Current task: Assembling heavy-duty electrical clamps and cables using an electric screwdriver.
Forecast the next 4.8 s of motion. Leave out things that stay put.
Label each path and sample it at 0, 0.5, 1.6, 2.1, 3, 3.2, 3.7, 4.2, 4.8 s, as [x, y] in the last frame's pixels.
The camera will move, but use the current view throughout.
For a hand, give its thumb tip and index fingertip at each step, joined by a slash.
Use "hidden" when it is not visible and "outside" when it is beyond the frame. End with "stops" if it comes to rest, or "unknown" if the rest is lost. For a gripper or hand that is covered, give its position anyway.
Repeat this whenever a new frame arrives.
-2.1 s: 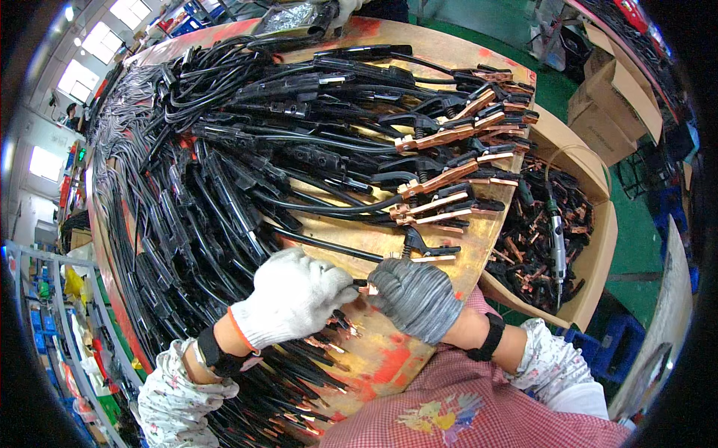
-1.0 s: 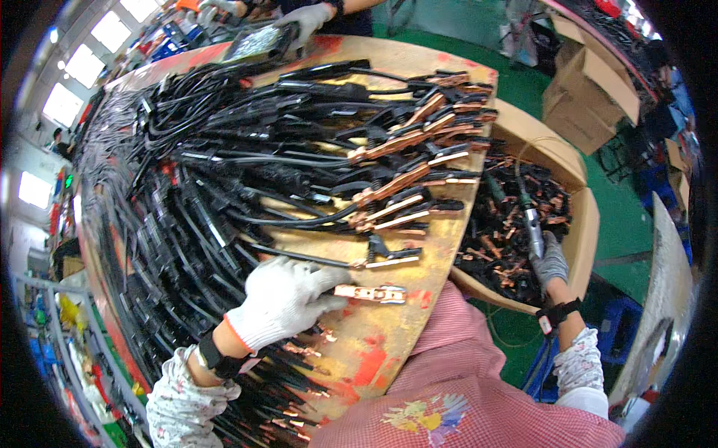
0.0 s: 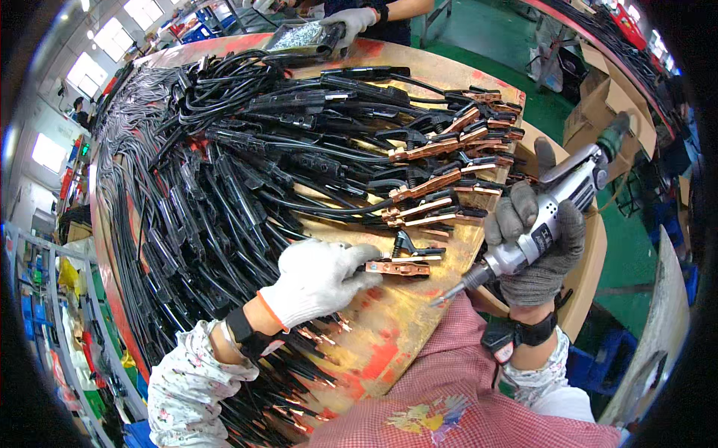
silver and green power screwdriver: [550, 213] [500, 215] [570, 212] [555, 242] [541, 245] stops
copper and black clamp: [401, 268] [391, 265] [403, 266] [459, 182] [450, 183] stops
black cable with copper end: [360, 268] hidden hidden hidden [348, 210] stops
black cable with copper end: hidden hidden hidden hidden hidden hidden hidden [289, 282] [344, 260]
left hand: [373, 280]/[366, 259] [373, 283]/[364, 265] [380, 269]/[370, 260] [437, 203]/[430, 166] [260, 283]/[256, 266] [247, 289]/[248, 279] [244, 287]/[249, 277] [242, 288]/[250, 276] [342, 259]/[335, 252]
right hand: [568, 210]/[529, 152] [469, 235]/[465, 180] [495, 233]/[487, 227] [544, 250]/[551, 244] [368, 305]/[367, 286] [314, 298]/[319, 278] [271, 255]/[282, 244] [263, 244]/[265, 248] [409, 257]/[410, 257]

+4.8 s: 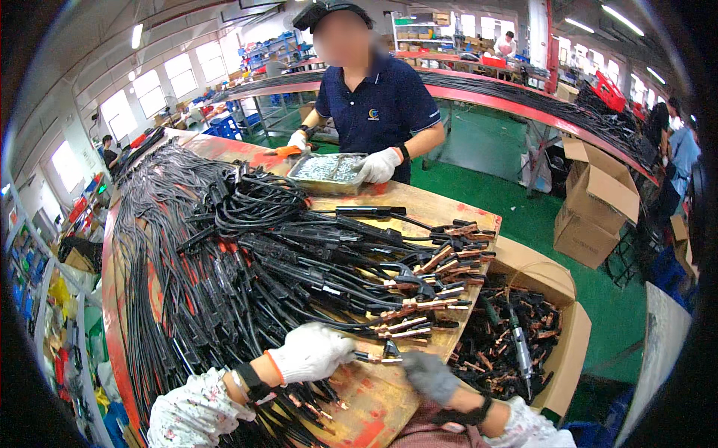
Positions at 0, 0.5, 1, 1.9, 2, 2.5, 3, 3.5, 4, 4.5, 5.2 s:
silver and green power screwdriver: [521, 345] [521, 345] [521, 345] [521, 345] [521, 345] [521, 345] [521, 345] [521, 345] [522, 335] [541, 339] [464, 330]
copper and black clamp: hidden hidden hidden [435, 383] [422, 379] [389, 381] [376, 384] [373, 381] [399, 382] [403, 373] [396, 369]
black cable with copper end: [348, 361] [354, 371] [356, 371] [372, 368] [372, 364] [374, 381] [362, 384] [360, 382] [367, 382] [372, 378] hidden
left hand: [347, 359]/[342, 353] [352, 375]/[341, 369] [353, 374]/[341, 368] [369, 372]/[379, 360] [369, 367]/[380, 355] [373, 379]/[371, 377] [360, 385]/[353, 381] [359, 384]/[349, 380] [376, 392]/[377, 370] [381, 383]/[379, 368] [380, 382]/[372, 370]
right hand: [400, 360]/[402, 361] [473, 377]/[485, 355] [489, 355]/[494, 355] [427, 394]/[432, 378] [413, 389]/[418, 373] [381, 391]/[385, 379] [373, 394]/[377, 380] [366, 389]/[374, 378] [520, 363]/[539, 340] [534, 347]/[541, 340] [439, 341]/[445, 313]

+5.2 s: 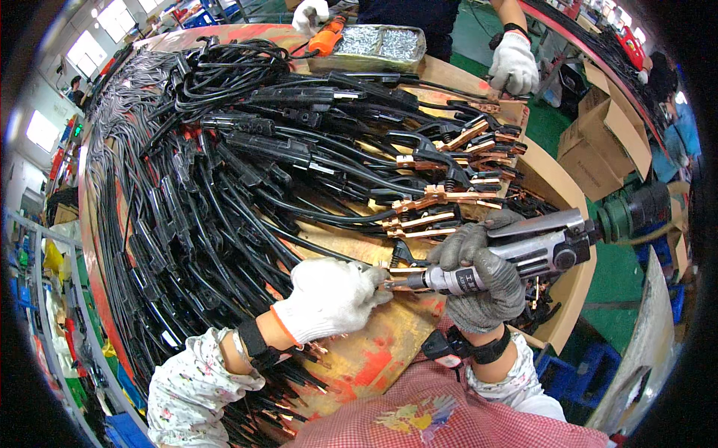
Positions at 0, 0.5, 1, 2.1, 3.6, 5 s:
silver and green power screwdriver: [538, 252] [512, 259] [516, 267] [554, 271] stops
copper and black clamp: [404, 282] [400, 279] [399, 286] [457, 187] stops
copper and black clamp: hidden hidden hidden hidden [472, 316] [405, 297]
black cable with copper end: hidden hidden hidden hidden [276, 307] [380, 292]
left hand: [383, 297]/[371, 280] [389, 295]/[367, 285] [388, 297]/[370, 286] [402, 224]/[420, 178] [262, 328]/[254, 312] [352, 306]/[362, 293]
right hand: [482, 258]/[486, 213] [429, 309]/[427, 268] [422, 287]/[442, 247] [508, 265]/[514, 252] [453, 338]/[440, 310] [390, 307]/[404, 292]

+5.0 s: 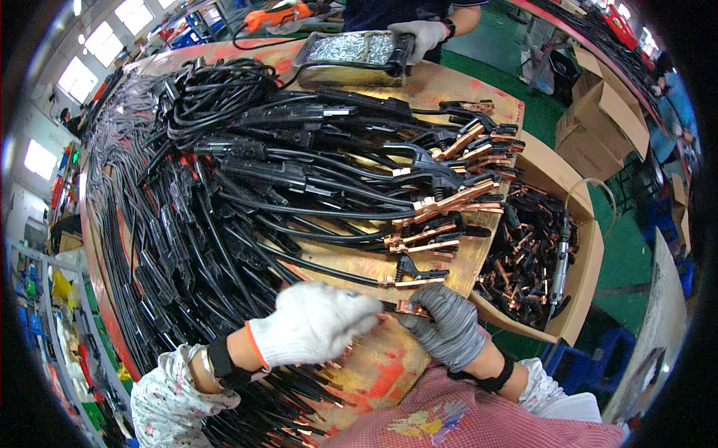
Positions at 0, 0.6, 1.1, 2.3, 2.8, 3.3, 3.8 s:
copper and black clamp: [413, 309] [408, 311] [396, 309] [382, 309] [378, 314] [378, 314] [373, 311]
black cable with copper end: [387, 307] [386, 309] [385, 307] [371, 307] [370, 312] [361, 315] [362, 309]
left hand: [361, 323]/[370, 309] [381, 316]/[381, 307] [383, 312]/[377, 307] [367, 315]/[362, 306] [368, 321]/[356, 324] [363, 323]/[352, 315] [351, 317]/[355, 308]
right hand: [398, 320]/[411, 303] [401, 322]/[408, 303] [389, 320]/[392, 296] [381, 318]/[381, 300] [379, 322]/[379, 304] [381, 320]/[378, 304] [375, 320]/[376, 304]

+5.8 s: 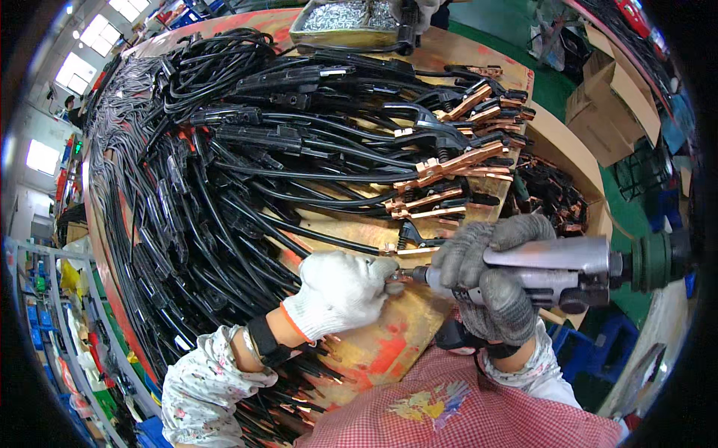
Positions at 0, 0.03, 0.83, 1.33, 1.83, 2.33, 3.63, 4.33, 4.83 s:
silver and green power screwdriver: [555, 272] [554, 275] [563, 285] [592, 241] [565, 267] hidden [570, 258] stops
copper and black clamp: [404, 274] [404, 274] [411, 275] [423, 258] [435, 239] [432, 252] stops
black cable with copper end: hidden hidden hidden [375, 253] [361, 249] [348, 244] stops
black cable with copper end: hidden hidden hidden hidden hidden hidden [335, 276] [349, 276] [358, 290]
left hand: [393, 285]/[380, 274] [395, 283]/[380, 275] [385, 287]/[389, 268] [391, 265]/[388, 246] [393, 271]/[413, 228] [332, 146]/[361, 160] [321, 316]/[324, 290] [342, 287]/[345, 276] [355, 293]/[356, 284]
right hand: [489, 282]/[486, 232] [485, 290]/[483, 241] [461, 305]/[472, 282] [574, 235]/[565, 208] [567, 252]/[568, 255] [566, 194]/[563, 195] [374, 300]/[377, 279] [353, 294]/[356, 287] [492, 267]/[492, 265]

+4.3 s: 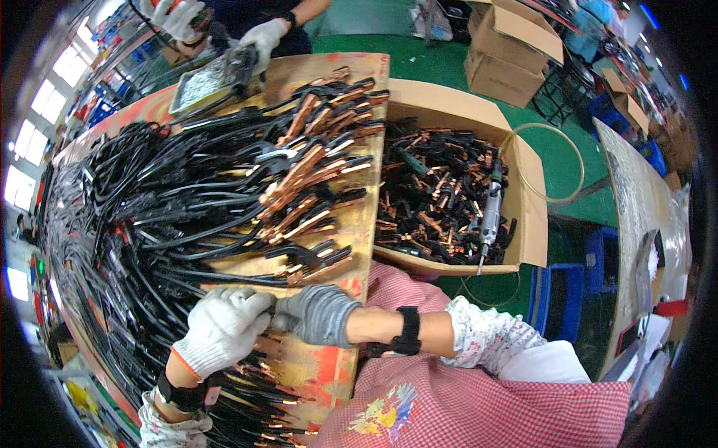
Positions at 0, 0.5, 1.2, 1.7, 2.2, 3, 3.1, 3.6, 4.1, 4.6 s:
copper and black clamp: hidden hidden hidden hidden [470, 253] [331, 322] [328, 313] [320, 278] [332, 295] [317, 301]
black cable with copper end: [270, 308] [282, 317] [281, 308] [300, 318] [301, 313] [287, 310] [286, 317] [291, 319] [293, 310] [289, 308]
left hand: [263, 319]/[262, 309] [278, 321]/[279, 313] [278, 311]/[283, 307] [295, 320]/[300, 313] [299, 317]/[303, 307] [285, 317]/[293, 304] [283, 322]/[292, 310] [287, 328]/[295, 312] [289, 318]/[296, 310] [285, 317]/[290, 306]
right hand: [279, 322]/[284, 316] [411, 253]/[413, 251] [401, 248]/[405, 231] [411, 238]/[409, 219] [458, 226]/[455, 236] [338, 327]/[334, 312] [332, 321]/[328, 306] [320, 284]/[311, 270] [328, 307]/[327, 286] [321, 314]/[316, 291]

